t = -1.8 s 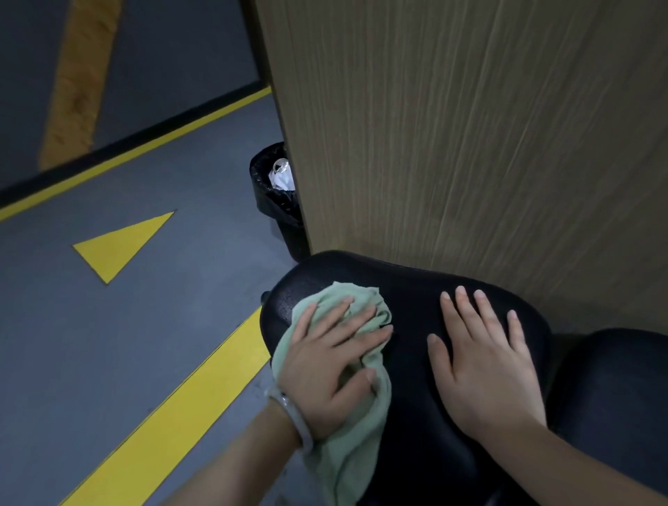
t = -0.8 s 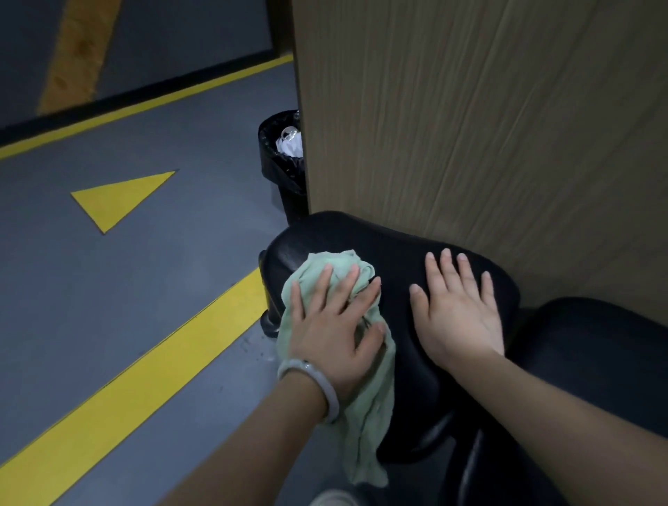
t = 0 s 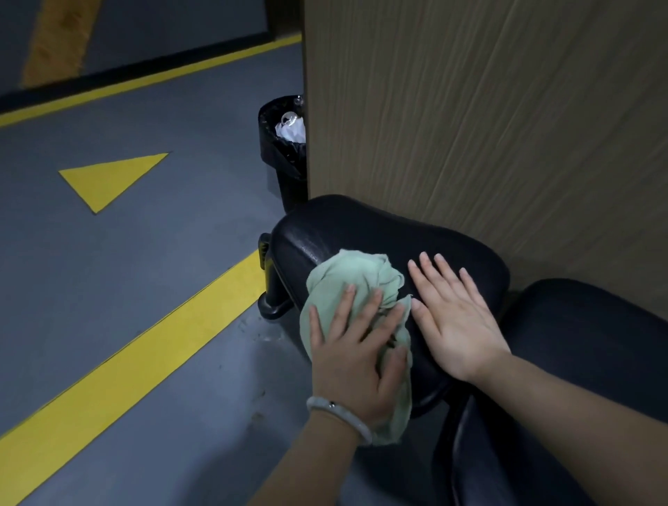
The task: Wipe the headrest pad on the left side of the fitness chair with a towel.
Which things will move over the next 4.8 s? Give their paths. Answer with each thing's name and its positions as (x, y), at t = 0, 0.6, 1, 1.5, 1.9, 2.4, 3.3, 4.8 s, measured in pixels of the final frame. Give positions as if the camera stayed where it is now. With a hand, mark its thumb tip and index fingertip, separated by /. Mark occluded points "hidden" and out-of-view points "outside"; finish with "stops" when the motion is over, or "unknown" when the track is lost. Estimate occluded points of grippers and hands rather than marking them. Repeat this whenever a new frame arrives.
light green towel: (355, 329) (337, 294) (356, 330) (350, 338) (342, 335) (337, 312) (321, 289) (315, 251)
left hand: (400, 341)/(403, 304) (367, 305)/(378, 278) (399, 350)/(399, 311) (407, 339)/(385, 300) (430, 363)/(417, 324) (395, 342)/(392, 304) (382, 310)/(384, 271) (344, 248)/(322, 206)
right hand: (417, 299)/(412, 256) (415, 297)/(409, 259) (421, 293)/(412, 257) (427, 291)/(412, 257) (435, 285)/(414, 262) (428, 288)/(412, 259) (415, 291)/(411, 260) (414, 291)/(410, 259)

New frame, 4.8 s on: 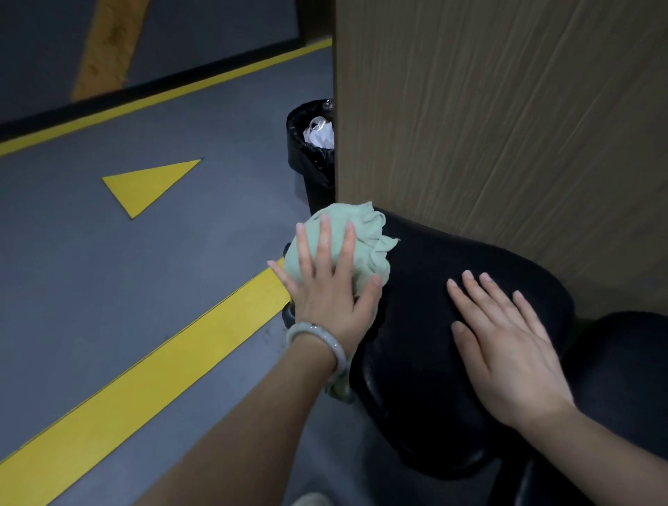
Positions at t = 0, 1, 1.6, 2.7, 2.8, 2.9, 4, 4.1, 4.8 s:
light green towel: (342, 271) (339, 290) (336, 286) (356, 338) (363, 357) (368, 361) (366, 383) (362, 372) (373, 373)
left hand: (376, 269)/(351, 221) (371, 284)/(336, 246) (350, 254)/(321, 229) (398, 319)/(353, 287) (420, 358)/(366, 307) (425, 372)/(377, 313) (400, 334)/(357, 294) (397, 318)/(361, 277) (394, 322)/(355, 287)

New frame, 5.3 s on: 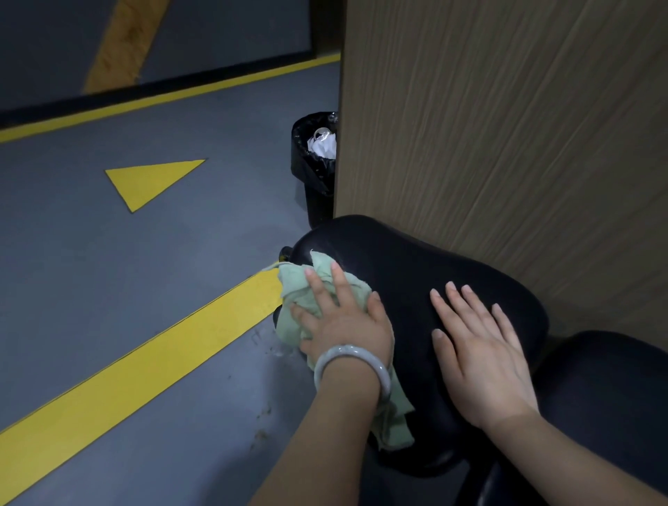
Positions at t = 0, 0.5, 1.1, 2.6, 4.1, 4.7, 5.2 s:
light green towel: (344, 339) (342, 338) (361, 378) (330, 247) (346, 239) (340, 241) (345, 248)
left hand: (369, 288)/(330, 259) (358, 286)/(331, 258) (371, 320)/(339, 291) (364, 234)/(386, 217) (353, 248)/(376, 227) (343, 248)/(364, 224) (376, 236)/(389, 209)
right hand: (438, 329)/(436, 294) (440, 329)/(436, 295) (438, 329)/(437, 293) (444, 326)/(432, 285) (437, 340)/(432, 291) (434, 345)/(427, 294) (440, 319)/(434, 292)

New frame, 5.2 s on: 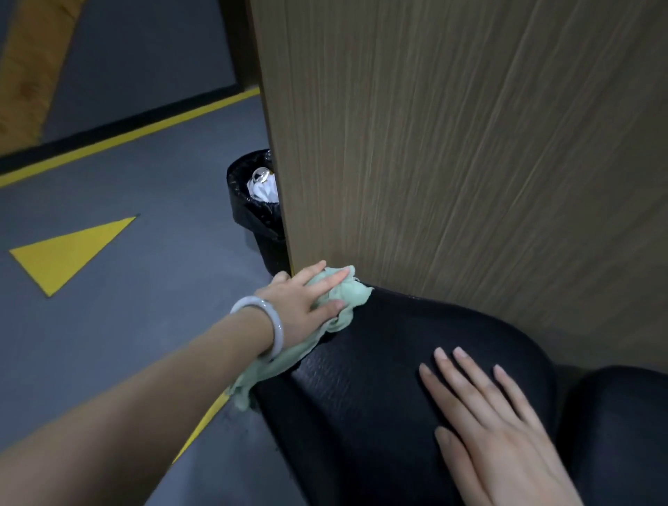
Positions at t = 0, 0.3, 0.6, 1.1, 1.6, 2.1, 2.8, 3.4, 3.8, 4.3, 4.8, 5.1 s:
light green towel: (308, 323) (301, 333) (298, 336) (297, 331) (299, 326) (296, 329) (303, 328) (326, 320) (378, 377) (430, 364) (413, 341) (451, 352)
left hand: (342, 301)/(351, 266) (322, 345)/(330, 295) (315, 333)/(326, 290) (320, 331)/(329, 290) (332, 293)/(342, 265) (306, 340)/(326, 300) (317, 346)/(338, 308) (368, 302)/(359, 275) (351, 294)/(344, 273) (346, 323)/(327, 312) (349, 338)/(326, 308) (350, 346)/(332, 311)
right hand: (442, 413)/(424, 364) (439, 412)/(424, 366) (387, 404)/(409, 366) (384, 397)/(399, 359) (381, 391)/(397, 357) (381, 391)/(396, 359) (382, 390)/(396, 361) (387, 385)/(398, 344) (430, 364)/(414, 304) (384, 324)/(358, 294) (335, 298)/(317, 272) (391, 320)/(363, 287)

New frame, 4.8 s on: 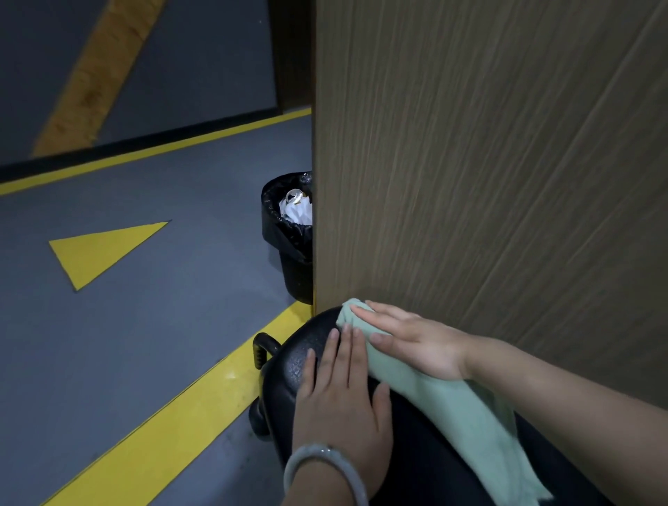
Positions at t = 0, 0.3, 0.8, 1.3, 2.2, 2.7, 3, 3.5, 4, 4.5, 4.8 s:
light green towel: (449, 396) (494, 417) (451, 390) (482, 402) (488, 412) (500, 414) (469, 402) (476, 407) (536, 437) (509, 429) (470, 393)
left hand: (377, 382)/(354, 344) (378, 392)/(360, 349) (375, 387)/(345, 342) (379, 390)/(376, 334) (378, 390)/(363, 346) (380, 392)/(361, 346) (379, 393)/(356, 344) (380, 394)/(355, 345) (380, 392)/(355, 344) (381, 401)/(383, 355) (382, 398)/(364, 347)
right hand: (367, 337)/(350, 306) (428, 371)/(398, 329) (373, 330)/(351, 302) (392, 348)/(368, 313) (399, 353)/(379, 313) (412, 358)/(388, 318) (385, 346)/(365, 309) (387, 364)/(361, 326) (453, 406)/(410, 357) (418, 389)/(388, 338) (388, 361)/(353, 323)

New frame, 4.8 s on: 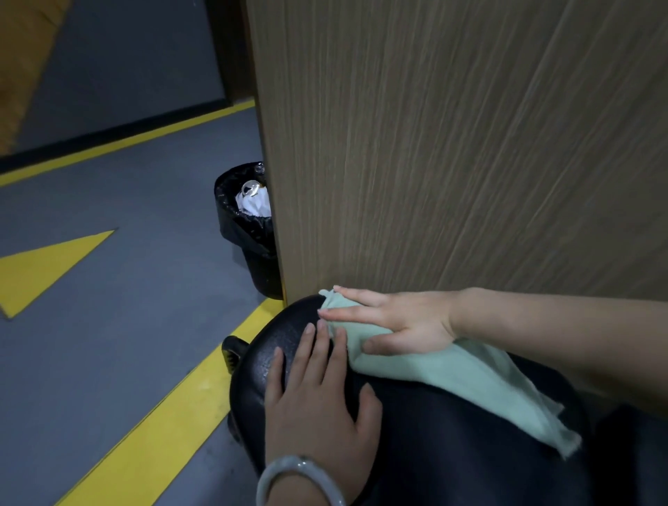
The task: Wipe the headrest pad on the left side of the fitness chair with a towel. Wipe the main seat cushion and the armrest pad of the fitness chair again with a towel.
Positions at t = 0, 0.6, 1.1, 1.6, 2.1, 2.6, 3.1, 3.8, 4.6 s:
light green towel: (449, 367) (478, 378) (483, 383) (438, 372) (479, 389) (550, 431) (539, 445) (555, 458) (602, 448)
left hand: (361, 387)/(338, 336) (357, 386)/(328, 324) (357, 388)/(327, 334) (355, 384)/(333, 331) (361, 383)/(345, 321) (365, 379)/(345, 313) (431, 444)/(381, 390) (427, 437)/(381, 379) (434, 436)/(393, 379)
right hand: (363, 346)/(323, 312) (390, 360)/(350, 319) (393, 354)/(360, 310) (351, 336)/(324, 299) (385, 352)/(353, 308) (458, 352)/(435, 314) (461, 352)/(447, 313) (490, 368)/(482, 319) (503, 393)/(464, 330)

